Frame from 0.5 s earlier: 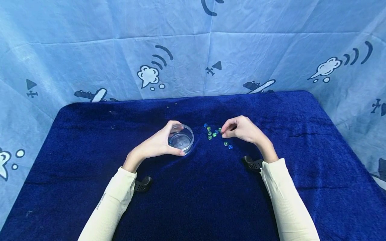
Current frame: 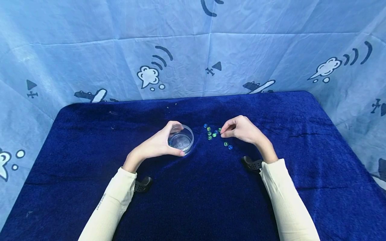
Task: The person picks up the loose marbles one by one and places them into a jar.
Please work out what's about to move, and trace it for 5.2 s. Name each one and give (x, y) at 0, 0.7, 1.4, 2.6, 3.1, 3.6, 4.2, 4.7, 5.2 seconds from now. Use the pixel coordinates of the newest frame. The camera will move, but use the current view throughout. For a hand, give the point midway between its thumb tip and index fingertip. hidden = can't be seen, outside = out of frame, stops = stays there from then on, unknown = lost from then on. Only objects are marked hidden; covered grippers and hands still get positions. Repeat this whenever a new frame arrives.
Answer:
blue glass marble: (222, 134) (213, 129) (200, 132) (194, 136) (191, 136) (190, 136) hidden hidden hidden
right hand: (229, 135) (221, 129) (208, 133) (201, 136) (199, 136) (198, 136) (198, 136) (199, 133) (204, 129)

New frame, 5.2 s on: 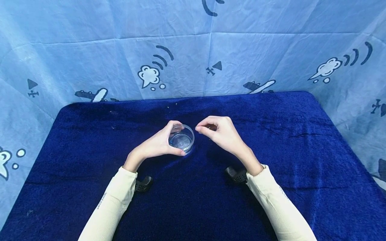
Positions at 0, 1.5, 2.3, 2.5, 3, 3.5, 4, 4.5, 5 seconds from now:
green glass marble: hidden (220, 130) (220, 130) (220, 130) (220, 130) (220, 129) (220, 128) (216, 126) (206, 128)
right hand: (204, 129) (224, 121) (226, 126) (226, 127) (227, 128) (227, 130) (226, 128) (223, 126) (214, 128)

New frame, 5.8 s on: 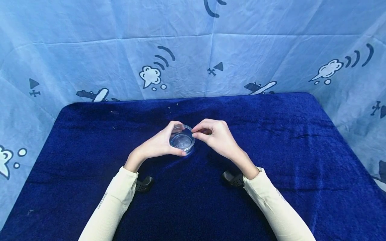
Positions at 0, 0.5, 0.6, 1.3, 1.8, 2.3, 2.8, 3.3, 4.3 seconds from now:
green glass marble: (192, 133) (191, 134) (191, 134) (190, 134) (190, 134) (189, 135) (190, 134) (190, 134) (173, 140)

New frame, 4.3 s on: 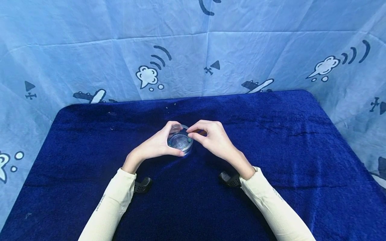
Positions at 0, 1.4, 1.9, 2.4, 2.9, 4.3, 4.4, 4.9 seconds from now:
right hand: (196, 133) (198, 131) (201, 129) (209, 124) (215, 123) (222, 131) (222, 132) (222, 126)

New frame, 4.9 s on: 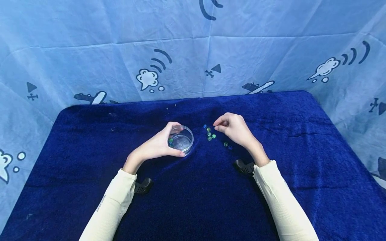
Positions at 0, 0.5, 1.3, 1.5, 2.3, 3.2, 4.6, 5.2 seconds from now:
blue glass marble: (215, 127) (204, 125) (189, 133) (188, 134) (184, 146) hidden hidden hidden
right hand: (223, 127) (211, 126) (197, 133) (197, 135) (195, 137) (196, 136) (223, 132) (230, 142)

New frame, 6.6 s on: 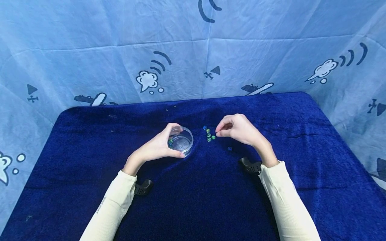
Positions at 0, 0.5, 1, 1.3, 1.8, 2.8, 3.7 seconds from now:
green glass marble: (217, 133) (209, 127) (194, 132) (189, 136) (185, 138) (185, 138) hidden
right hand: (224, 133) (217, 127) (203, 131) (197, 135) (193, 138) (193, 138) (195, 134)

